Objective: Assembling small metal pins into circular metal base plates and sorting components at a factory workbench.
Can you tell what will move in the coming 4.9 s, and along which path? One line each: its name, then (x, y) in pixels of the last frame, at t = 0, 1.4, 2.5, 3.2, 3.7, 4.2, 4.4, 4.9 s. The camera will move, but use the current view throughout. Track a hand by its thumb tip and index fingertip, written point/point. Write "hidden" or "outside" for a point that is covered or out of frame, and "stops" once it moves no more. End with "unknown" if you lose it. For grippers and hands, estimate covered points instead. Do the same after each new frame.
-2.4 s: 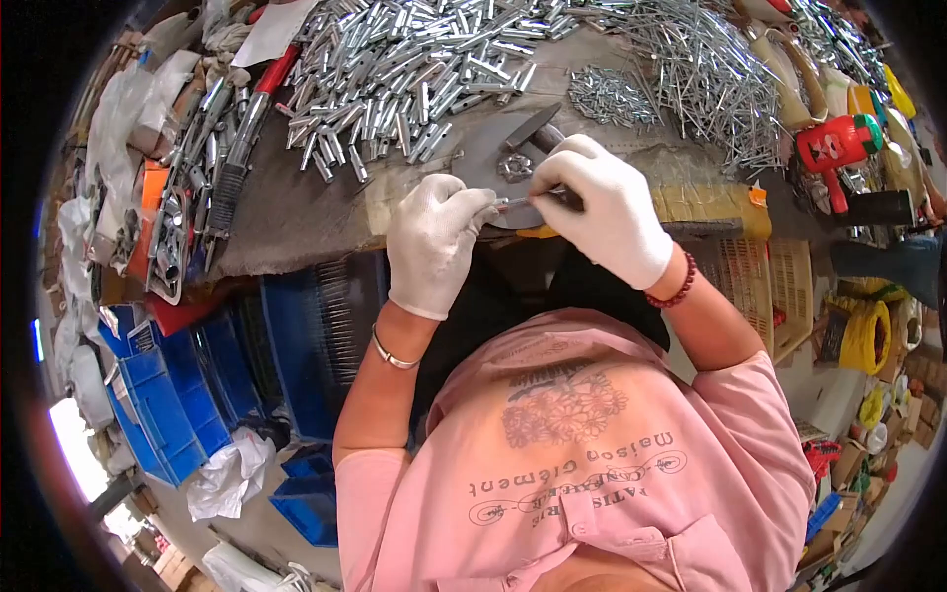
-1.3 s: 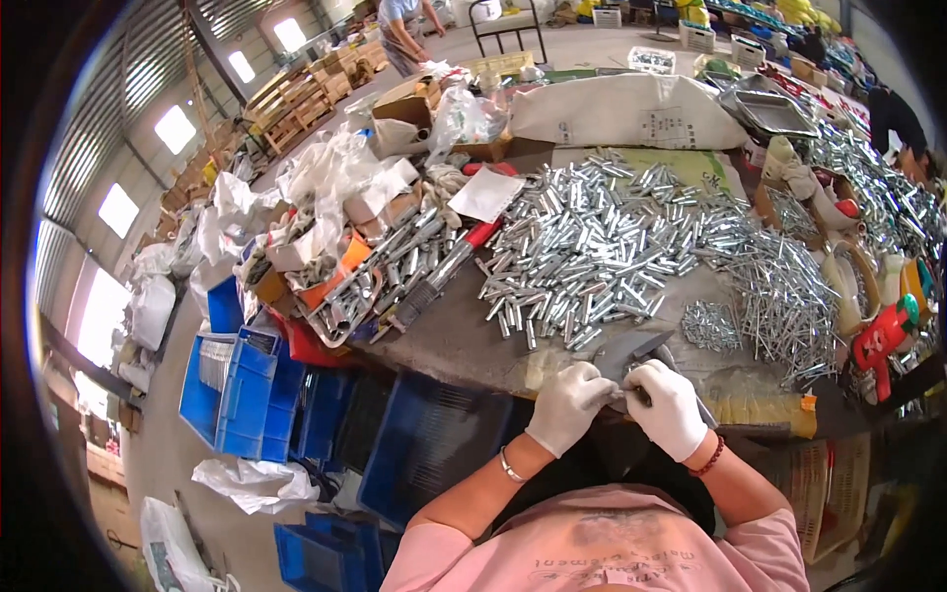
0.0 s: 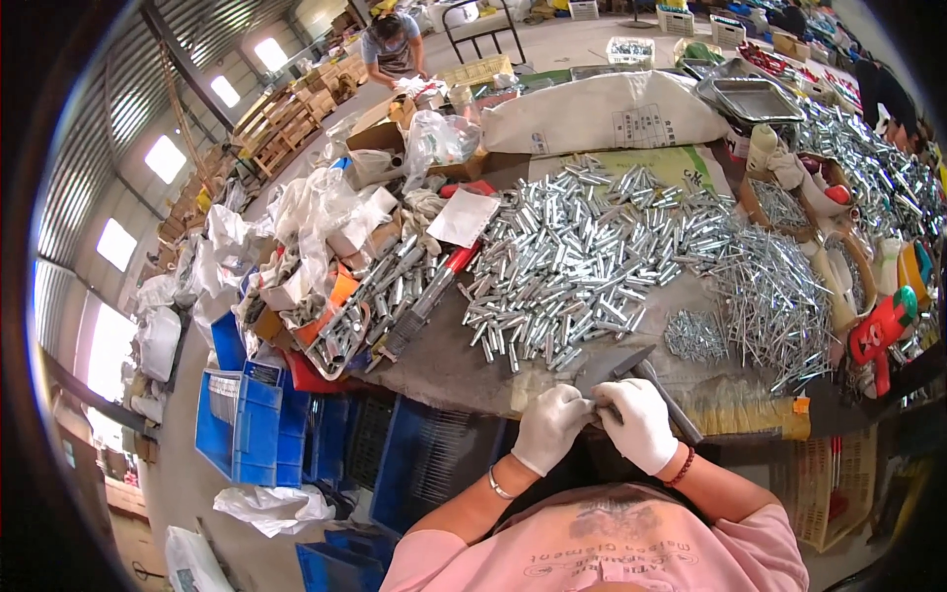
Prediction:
small dark hammer: (642, 370) (647, 372) (638, 394) (651, 374) stops
silver metal sleeve: (587, 406) (600, 408) (599, 410) (597, 410) (578, 413) (429, 512) hidden hidden
thin metal rod: hidden (631, 409) (622, 411) (610, 445) (593, 451) (455, 519) hidden hidden
left hand: (587, 416)/(591, 406) (592, 415)/(593, 404) (589, 417)/(592, 406) (581, 424)/(576, 398) (585, 435)/(569, 403) (435, 509)/(424, 508) (425, 503)/(419, 500) (416, 477)/(410, 477)
right hand: (604, 411)/(597, 393) (661, 394)/(657, 365) (653, 428)/(637, 393) (618, 465)/(613, 455) (602, 472)/(596, 453) (659, 404)/(650, 381) (669, 403)/(661, 380) (654, 419)/(644, 401)

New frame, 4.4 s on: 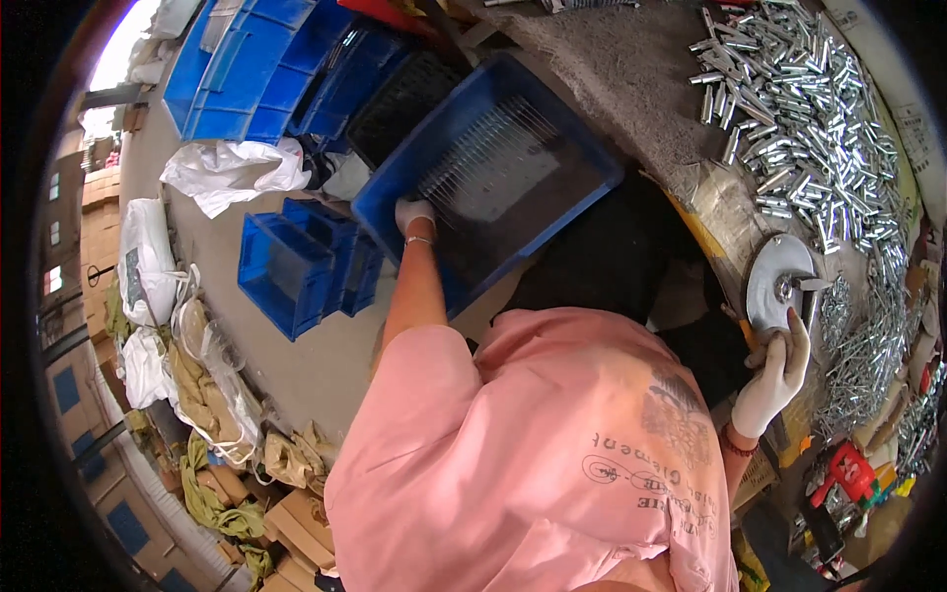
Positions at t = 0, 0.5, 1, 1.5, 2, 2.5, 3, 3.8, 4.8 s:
silver metal sleeve: hidden hidden hidden (744, 192) (743, 281) stops
left hand: (424, 201)/(419, 194) (436, 171)/(428, 167) (759, 206)/(766, 198) (737, 200)/(747, 195) (742, 285)/(747, 277) (743, 283)/(748, 273) (736, 284)/(744, 276) stops
right hand: (777, 338)/(788, 310) (759, 337)/(766, 312) (742, 329)/(750, 312) (830, 362)/(840, 356) (826, 373)/(832, 369) (755, 313)/(756, 317) (754, 312)/(753, 311) (755, 308)/(754, 304) (755, 316)/(759, 316)

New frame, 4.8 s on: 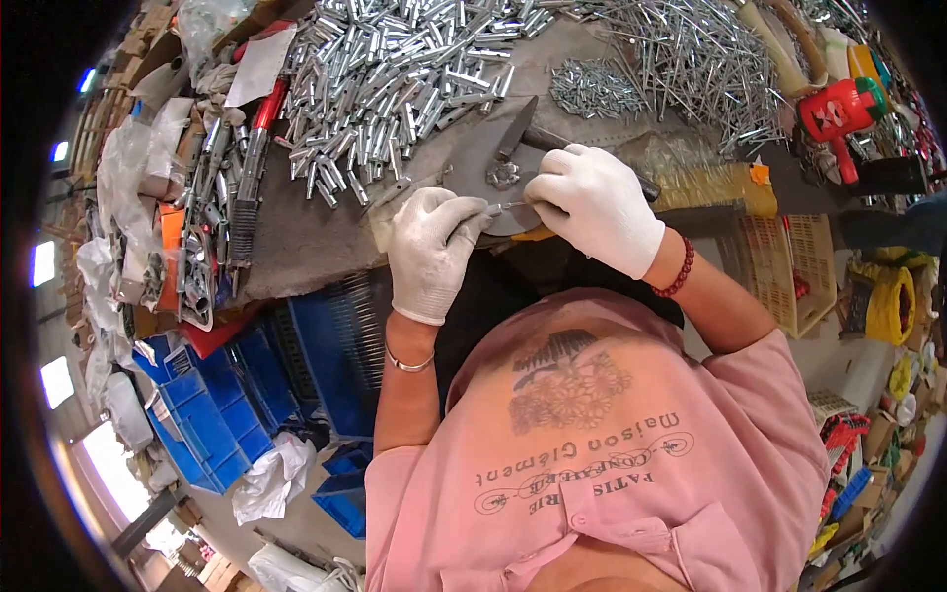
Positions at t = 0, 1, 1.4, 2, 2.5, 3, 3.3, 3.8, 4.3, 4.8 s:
small dark hammer: (545, 141) (545, 141) (545, 141) (545, 141) (545, 141) (539, 137) (543, 181) (533, 192) (532, 155) (538, 157)
thin metal rod: (516, 204) (521, 204) (538, 199) (541, 195) (517, 205) (544, 196) (537, 201) (529, 200) (521, 199) (517, 242)
left hand: (486, 219)/(481, 210) (483, 222)/(481, 209) (485, 220)/(483, 206) (490, 217)/(487, 208) (489, 222)/(489, 208) (486, 218)/(487, 208) (489, 222)/(487, 209) (473, 222)/(480, 210) (490, 216)/(483, 205) (474, 238)/(461, 203)
right hand: (541, 203)/(542, 199) (556, 184)/(548, 175) (638, 124)/(639, 120) (639, 117)/(641, 108) (515, 208)/(514, 196) (574, 165)/(556, 138) (596, 197)/(562, 159) (582, 215)/(540, 182) (547, 208)/(548, 194) (539, 258)/(528, 246)

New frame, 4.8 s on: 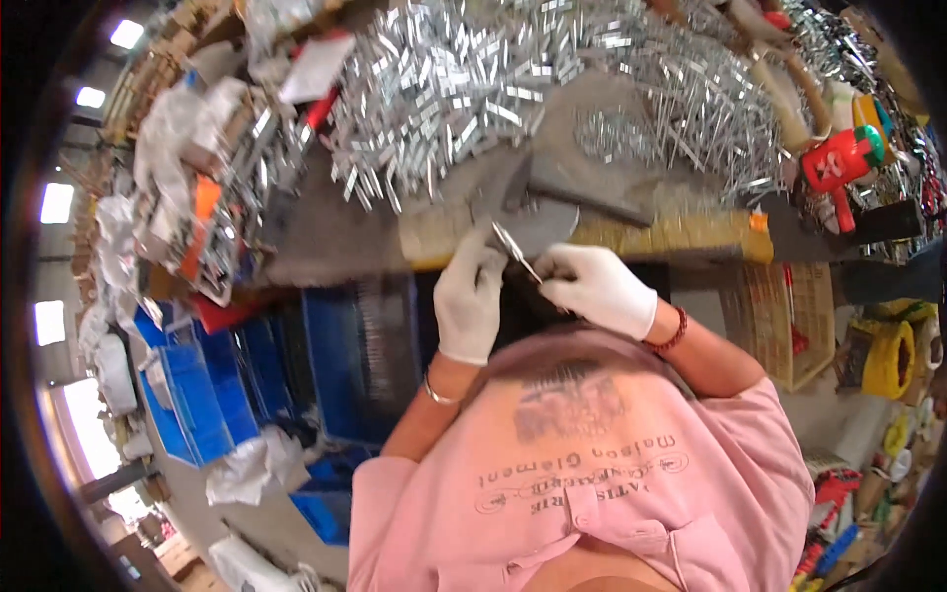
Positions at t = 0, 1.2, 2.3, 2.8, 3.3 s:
silver metal sleeve: hidden hidden (416, 213) (478, 227) (512, 235)
left hand: (493, 262)/(485, 229) (382, 405)/(377, 406) (396, 230)/(392, 220) (473, 235)/(471, 227) (506, 242)/(502, 234)
right hand: (548, 286)/(541, 276) (599, 210)/(585, 182) (562, 247)/(556, 232) (681, 156)/(676, 156) (568, 235)/(564, 228)

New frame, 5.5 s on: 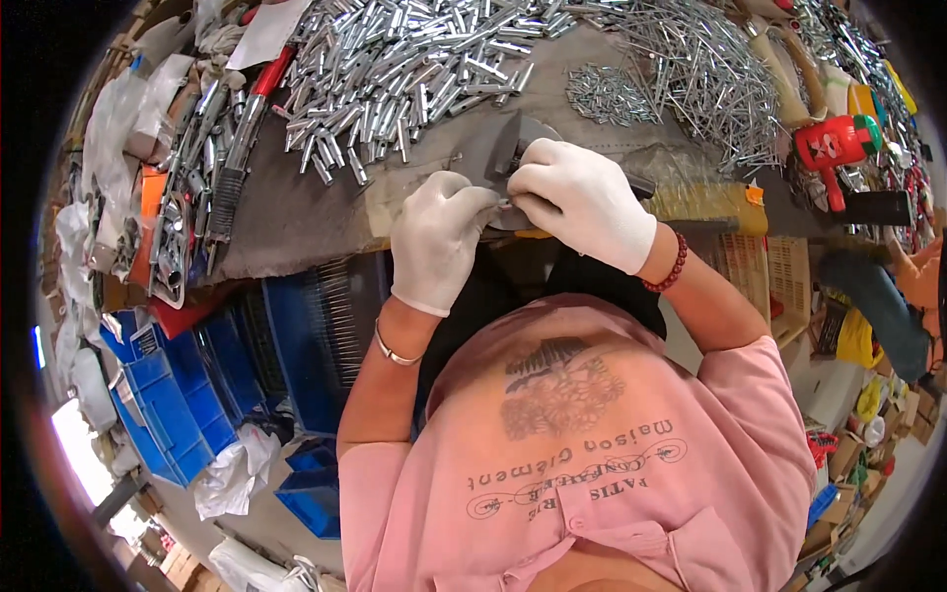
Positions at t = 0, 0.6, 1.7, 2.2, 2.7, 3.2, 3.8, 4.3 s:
small dark hammer: (521, 149) (531, 155) (552, 195) (546, 141) (568, 149) stops
silver metal sleeve: (499, 203) (499, 218) (504, 211) (494, 203) (496, 214) (477, 221) (294, 345) (311, 407)
thin metal rod: hidden (539, 211) (537, 211) (531, 227) (526, 243) (507, 260) (333, 352) (345, 410)
left hand: (488, 212)/(490, 201) (492, 220)/(493, 214) (494, 219)/(498, 205) (485, 210)/(490, 206) (485, 235)/(474, 200) (491, 241)/(457, 201) (306, 347)/(284, 338) (323, 406)/(310, 399)
right hand: (522, 196)/(523, 188) (555, 182)/(549, 156) (587, 218)/(554, 191) (568, 182)/(568, 159) (545, 261)/(541, 244) (521, 285)/(514, 264) (549, 205)/(535, 180) (554, 209)/(540, 185)

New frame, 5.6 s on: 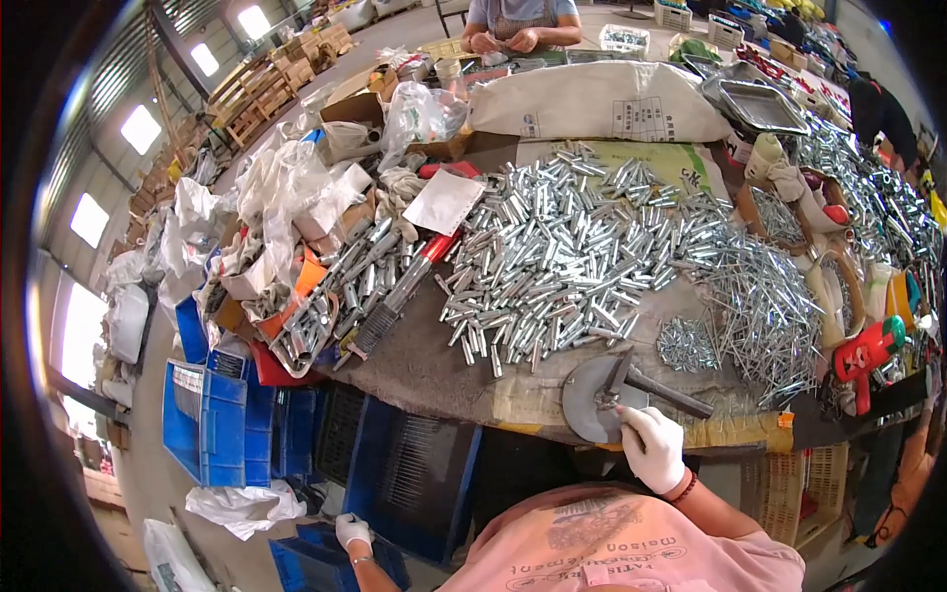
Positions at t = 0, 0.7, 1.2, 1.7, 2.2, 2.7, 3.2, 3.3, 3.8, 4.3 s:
silver metal sleeve: hidden hidden hidden hidden hidden hidden hidden (505, 373) (566, 400) (576, 411)
left hand: (361, 522)/(356, 516) (356, 520)/(354, 514) (381, 507)/(383, 507) (380, 498)/(379, 498) (376, 494)/(373, 495) (490, 364)/(476, 338) (502, 372)/(487, 345) (507, 376)/(498, 345) (563, 400)/(560, 387) (578, 412)/(581, 399)
right hand: (625, 427)/(619, 410) (633, 424)/(624, 411) (659, 403)/(650, 385) (664, 408)/(655, 392) (638, 420)/(627, 406) (625, 426)/(618, 412) (617, 431)/(614, 418) (612, 428)/(610, 412) (721, 363)/(726, 349) (690, 411)/(678, 402)

